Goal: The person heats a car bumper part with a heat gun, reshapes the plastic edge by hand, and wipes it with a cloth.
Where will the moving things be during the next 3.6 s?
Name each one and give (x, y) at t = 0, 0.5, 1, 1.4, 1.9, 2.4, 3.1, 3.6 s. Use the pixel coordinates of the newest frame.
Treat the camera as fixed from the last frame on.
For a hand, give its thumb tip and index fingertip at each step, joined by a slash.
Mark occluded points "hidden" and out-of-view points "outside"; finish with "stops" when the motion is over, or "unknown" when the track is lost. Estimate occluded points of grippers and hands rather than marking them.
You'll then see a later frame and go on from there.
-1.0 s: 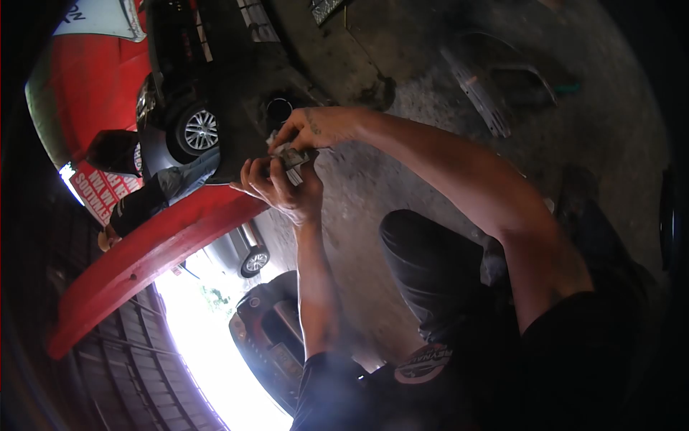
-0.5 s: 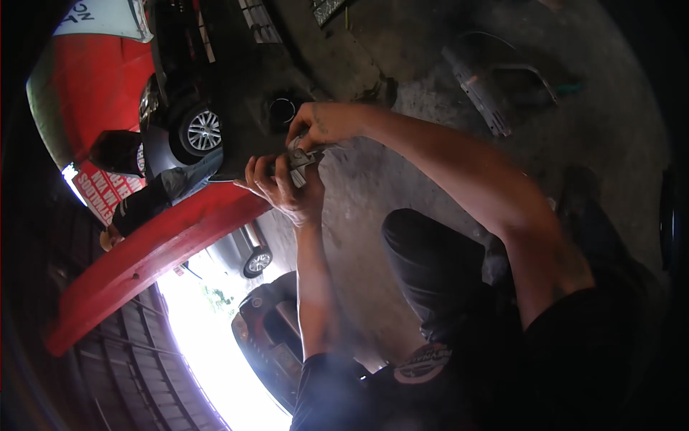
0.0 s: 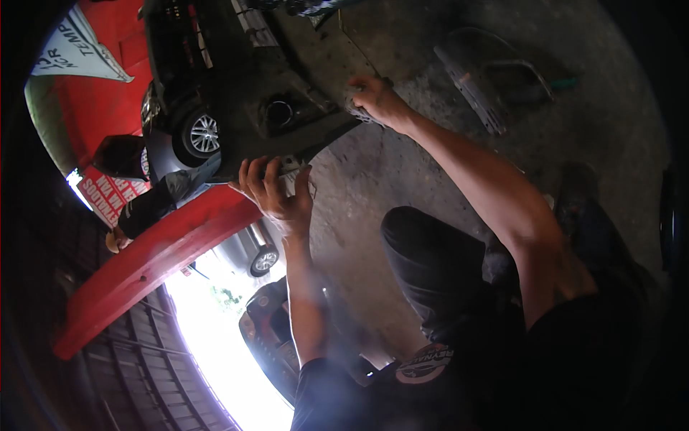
crumpled gray cloth: (358, 107) (308, 134) (296, 160) (290, 151) (361, 114) (292, 176) (330, 155) (296, 153)
left hand: (307, 168)/(279, 159) (309, 165)/(276, 157) (303, 160)/(280, 160) (304, 152)/(275, 153) (300, 162)/(276, 150) (268, 166)/(269, 153) (274, 171)/(272, 150) (295, 165)/(274, 156)
right hand: (348, 97)/(345, 91) (308, 132)/(299, 123) (286, 151)/(281, 150) (292, 144)/(283, 145) (353, 100)/(345, 86) (285, 171)/(296, 156) (326, 136)/(336, 128) (312, 138)/(292, 137)

